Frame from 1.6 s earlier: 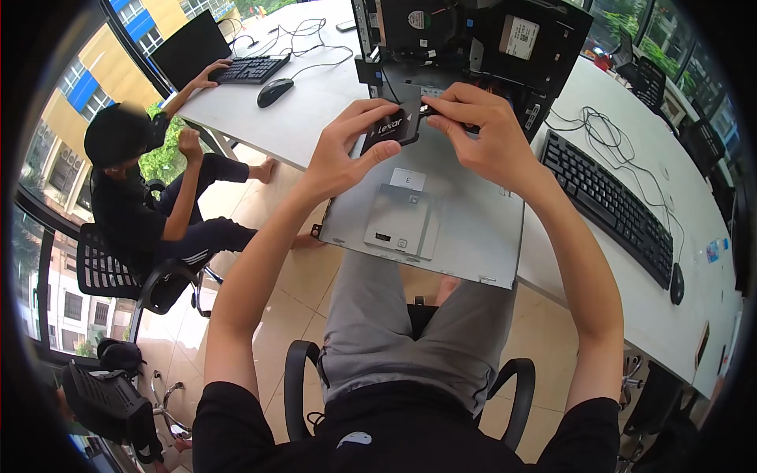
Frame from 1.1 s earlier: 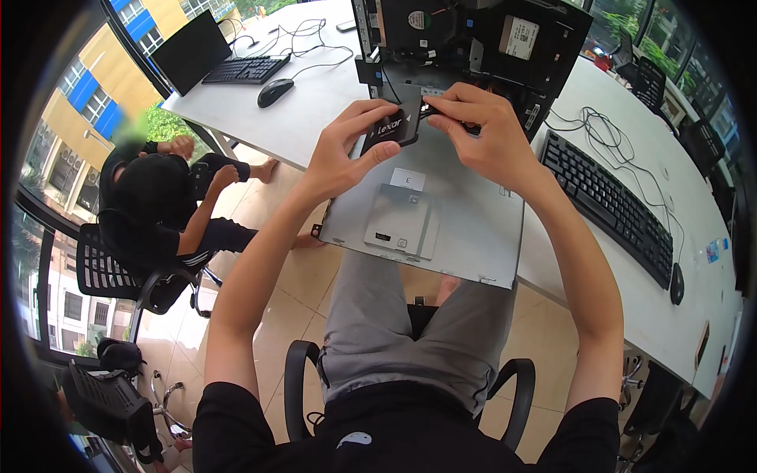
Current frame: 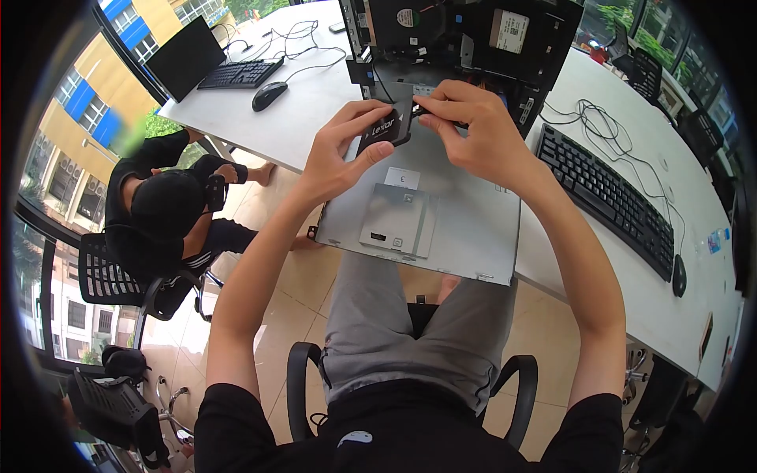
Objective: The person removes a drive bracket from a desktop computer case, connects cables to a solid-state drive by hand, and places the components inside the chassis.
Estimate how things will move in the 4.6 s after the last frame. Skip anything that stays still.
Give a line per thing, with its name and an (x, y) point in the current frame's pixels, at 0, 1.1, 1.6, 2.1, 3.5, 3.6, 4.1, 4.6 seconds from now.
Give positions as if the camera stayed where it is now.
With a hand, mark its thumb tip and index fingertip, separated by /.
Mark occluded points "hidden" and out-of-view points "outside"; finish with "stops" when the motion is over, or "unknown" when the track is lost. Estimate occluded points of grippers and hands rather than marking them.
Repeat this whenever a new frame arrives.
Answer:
black Lexar solid-state drive: (384, 127) (355, 128) (388, 135) (395, 135) (405, 135) stops
black SATA data cable: (420, 110) (390, 117) (422, 119) (425, 115) (435, 119) stops
multicolored SATA power cable with black plug: hidden (451, 122) (463, 133) (466, 110) (440, 135) stops
left hand: (389, 146)/(389, 109) (364, 121)/(367, 99) (396, 150)/(390, 109) (411, 159)/(403, 111) (418, 160)/(412, 114) stops
right hand: (428, 118)/(418, 101) (467, 108)/(451, 88) (473, 142)/(467, 121) (471, 117)/(469, 103) (452, 139)/(446, 125) (452, 140)/(446, 125) (449, 137)/(442, 125) (456, 136)/(451, 123)

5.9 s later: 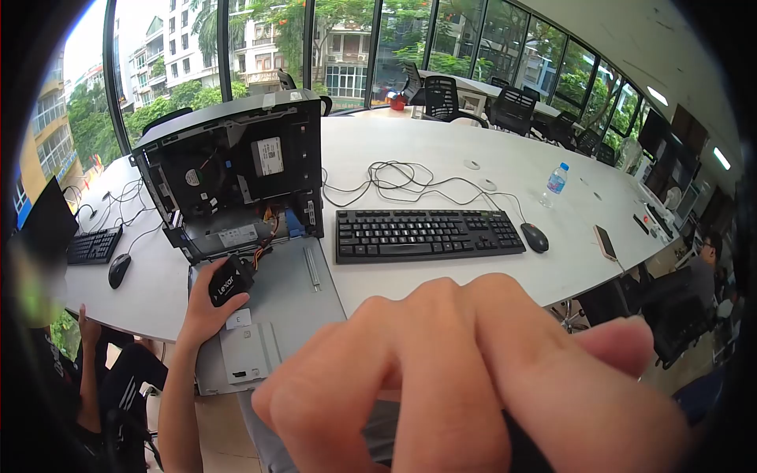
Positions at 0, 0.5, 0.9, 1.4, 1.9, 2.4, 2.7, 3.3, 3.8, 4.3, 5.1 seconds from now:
right hand: (444, 465)/(308, 458) (455, 460)/(348, 455) (482, 465)/(386, 462) (493, 467)/(418, 463) (323, 366)/(293, 330) (292, 329)/(283, 311) (364, 387)/(338, 363) (232, 223)/(219, 210) (261, 249)/(260, 239) (262, 258)/(258, 251) (266, 247)/(260, 242)

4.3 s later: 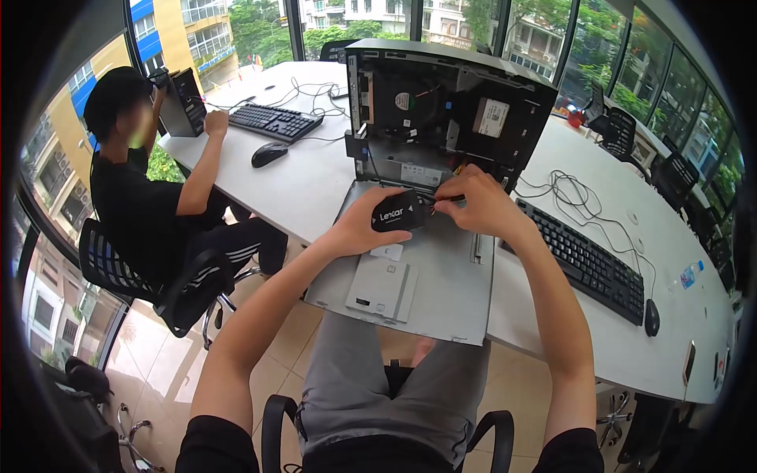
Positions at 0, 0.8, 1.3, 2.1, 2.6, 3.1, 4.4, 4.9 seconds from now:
right hand: (444, 207)/(441, 199) (454, 200)/(449, 192) (470, 206)/(461, 200) (435, 218)/(432, 200) (437, 210)/(434, 198) (441, 204)/(432, 193) (437, 207)/(433, 193) (430, 209)/(426, 188)

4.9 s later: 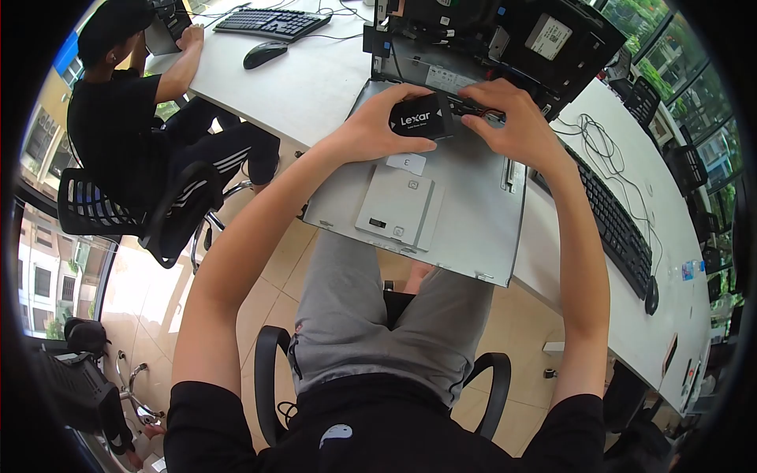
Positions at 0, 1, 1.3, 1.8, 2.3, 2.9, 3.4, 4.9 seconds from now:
black Lexar solid-state drive: (416, 118) (378, 115) (400, 122) (429, 129) stops
black slim drive bracket with white label: (554, 43) (554, 43) (554, 43) (554, 43) (554, 44) (552, 43) (552, 42) (497, 179)
black SATA data cable: (466, 108) (446, 109) stops
left hand: (428, 146)/(425, 95) (374, 146)/(388, 90) (390, 152)/(405, 99) (490, 47)/(459, 7) (544, 39)/outside (532, 32)/outside (526, 30)/outside (470, 148)/(446, 147)
right hand: (465, 121)/(462, 96) (468, 120)/(470, 104) (566, 48)/(564, 43) (601, 57)/(604, 53) (593, 62)/(597, 64) (592, 63)/(594, 62) (604, 68)/(598, 60) (658, 67)/(637, 62)

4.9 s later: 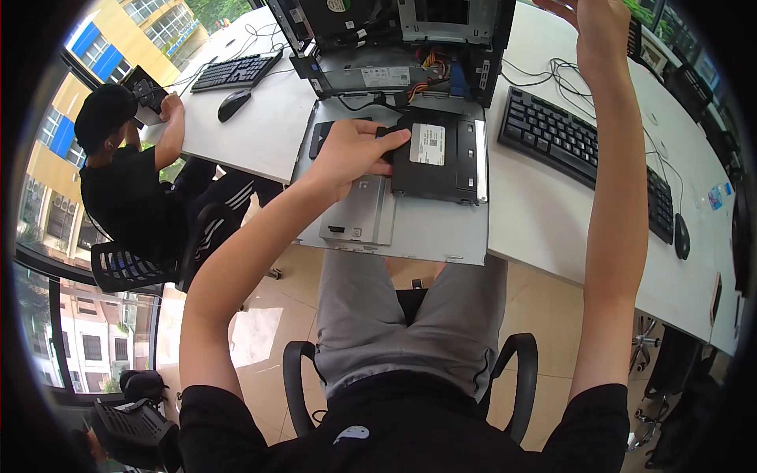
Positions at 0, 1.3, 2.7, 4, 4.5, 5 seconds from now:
black Lexar solid-state drive: (325, 140) (318, 140) (260, 132) (250, 126) (246, 138) (251, 141)
black slim drive bracket with white label: (435, 156) (417, 159) stops
black SATA data cable: (381, 104) (381, 104) (386, 100) (339, 81) (341, 90) (341, 101)
left hand: (408, 134)/(394, 140) (345, 158)/(334, 109) (266, 130)/(310, 97) (267, 130)/(320, 97) (279, 144)/(311, 100) (294, 154)/(307, 104)
right hand: outside (402, 69)/(409, 61) (388, 110)/(392, 92) (343, 93)/(330, 84) (345, 102)/(342, 91) (343, 107)/(342, 104)

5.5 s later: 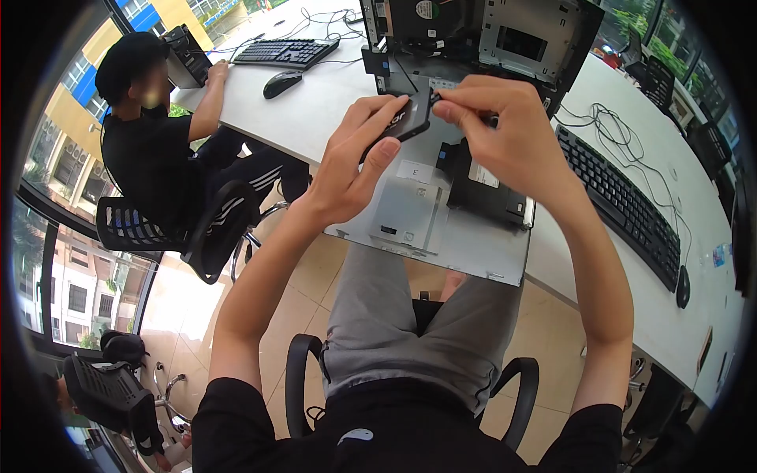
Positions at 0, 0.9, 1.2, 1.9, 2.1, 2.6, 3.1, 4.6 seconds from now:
black Lexar solid-state drive: (400, 121) (400, 120) (416, 119) (426, 122) (425, 122) (425, 121) (424, 122) (435, 73)
black SATA data cable: (435, 99) (431, 99) (444, 99) (456, 105) (455, 106) (456, 106) (455, 106) (468, 70)
multicolored SATA power cable with black plug: hidden (476, 117) (482, 115) (461, 121) (458, 122) (459, 122) (456, 121) (471, 82)
left hand: (392, 140)/(401, 99) (416, 149)/(401, 91) (428, 146)/(416, 95) (437, 148)/(423, 97) (436, 150)/(424, 97) (437, 150)/(425, 97) (434, 150)/(425, 99) (425, 91)/(436, 80)
right hand: (446, 107)/(443, 103) (487, 123)/(484, 111) (486, 121)/(486, 106) (469, 125)/(468, 112) (469, 127)/(467, 113) (471, 124)/(469, 111) (468, 127)/(467, 115) (479, 83)/(483, 76)

